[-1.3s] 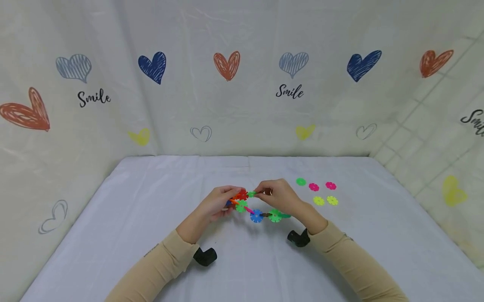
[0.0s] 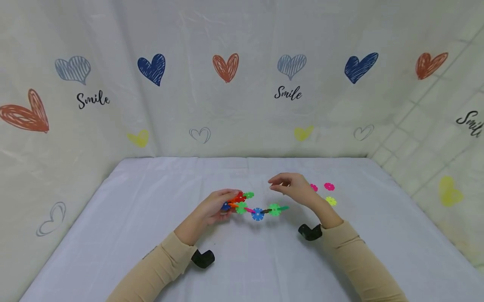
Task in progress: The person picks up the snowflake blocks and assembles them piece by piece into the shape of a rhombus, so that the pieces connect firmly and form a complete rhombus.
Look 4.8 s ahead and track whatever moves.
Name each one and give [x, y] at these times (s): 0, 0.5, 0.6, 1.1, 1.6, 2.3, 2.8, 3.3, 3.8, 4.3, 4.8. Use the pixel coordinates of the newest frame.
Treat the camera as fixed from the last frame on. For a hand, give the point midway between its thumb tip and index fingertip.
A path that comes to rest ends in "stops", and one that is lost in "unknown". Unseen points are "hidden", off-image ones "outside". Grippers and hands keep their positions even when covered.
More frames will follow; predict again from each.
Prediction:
green snowflake block: [300, 182] [300, 182] [300, 182] [299, 182] [299, 181] [283, 177] [267, 184] [261, 190] [257, 192] stops
left hand: [246, 193] [244, 193] [244, 193] [245, 193] [245, 193] [243, 194] [243, 194] [246, 195] [248, 196] [252, 199] [254, 199]
right hand: [277, 187] [303, 177] [305, 178] [308, 182] [308, 184] [291, 177] [275, 184] [269, 189] [266, 189] stops

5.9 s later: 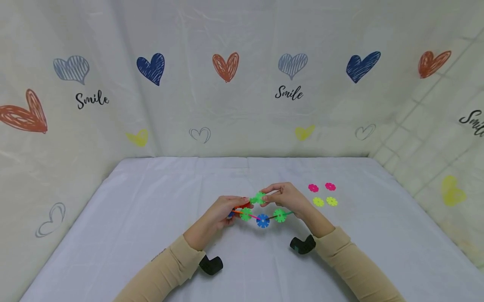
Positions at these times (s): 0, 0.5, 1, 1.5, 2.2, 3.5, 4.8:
green snowflake block: [253, 201] [253, 203] [255, 201] [253, 200] [250, 198] [240, 196] [242, 198]
green snowflake block: [259, 198] [260, 199] [262, 199] [263, 200] [257, 196] [245, 190] [248, 192]
pink snowflake block: [313, 188] [313, 188] [313, 188] [313, 188] hidden [313, 188] [290, 170]
left hand: [258, 202] [258, 202] [260, 203] [263, 204] [254, 200] [249, 197] [250, 193]
right hand: [268, 197] [269, 198] [269, 198] [270, 199] [296, 181] [323, 189] [299, 168]

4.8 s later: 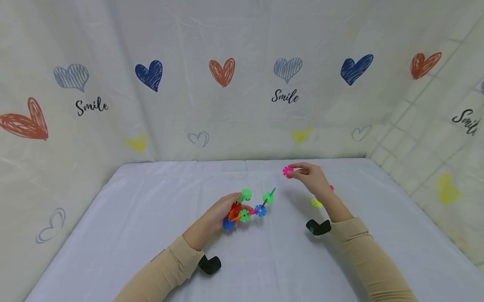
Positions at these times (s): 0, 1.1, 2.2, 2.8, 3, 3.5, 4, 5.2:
pink snowflake block: [287, 172] [259, 182] [256, 188] [254, 190] [255, 191] [254, 192] [251, 192] [244, 189]
right hand: [296, 170] [268, 183] [266, 189] [264, 192] [263, 193] [262, 194] [272, 185] [325, 204]

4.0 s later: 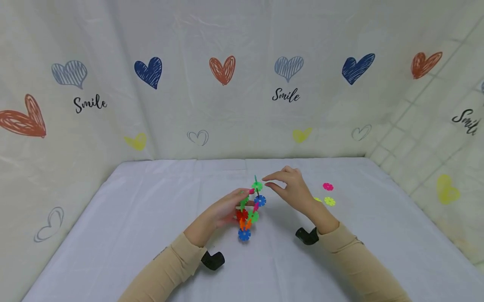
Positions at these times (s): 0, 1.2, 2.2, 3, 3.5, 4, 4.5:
yellow snowflake block: [318, 200] [315, 201] [281, 179] [257, 185] [258, 184] [255, 186] [254, 191]
right hand: [273, 184] [324, 203] [290, 178] [266, 183] [266, 183] [265, 185] [263, 189]

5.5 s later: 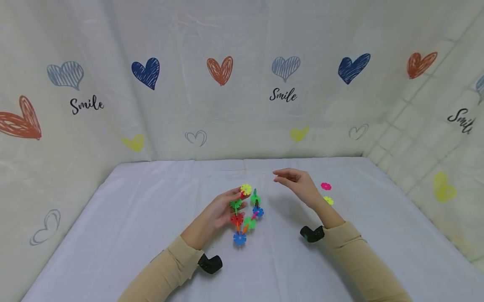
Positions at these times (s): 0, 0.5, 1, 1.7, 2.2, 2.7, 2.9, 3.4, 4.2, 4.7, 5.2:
multicolored snowflake block chain: [246, 219] [243, 220] [241, 218] [239, 219] [240, 219] [239, 220] [237, 220] stops
green snowflake block: [236, 211] [235, 213] [232, 213] [230, 212] [230, 213] [230, 215] [227, 215] [226, 216] stops
green snowflake block: [236, 205] [234, 205] [232, 206] [229, 204] [229, 204] [229, 206] [226, 207] [225, 208] stops
pink snowflake block: [242, 196] [241, 198] [239, 197] [236, 197] [235, 197] [235, 199] [232, 199] [232, 200] stops
yellow snowflake block: [246, 190] [245, 191] [243, 192] [240, 192] [240, 191] [240, 193] [237, 193] [236, 194] stops
yellow snowflake block: [328, 200] [328, 200] [328, 201] [323, 198] [290, 176] [255, 182] [247, 185] [243, 187] [239, 191] stops
right hand: [282, 178] [315, 182] [335, 203] [333, 197] [298, 175] [264, 181] [256, 185] [252, 187] [249, 189] [247, 190] [257, 184]

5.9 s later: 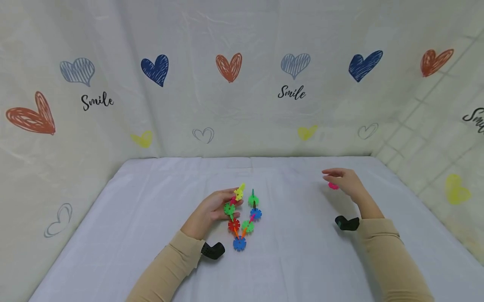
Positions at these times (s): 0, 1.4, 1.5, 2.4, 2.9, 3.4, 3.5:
pink snowflake block: [334, 185] [316, 176] [309, 173] [247, 181] stops
right hand: [330, 174] [323, 172] [315, 170] [254, 176] stops

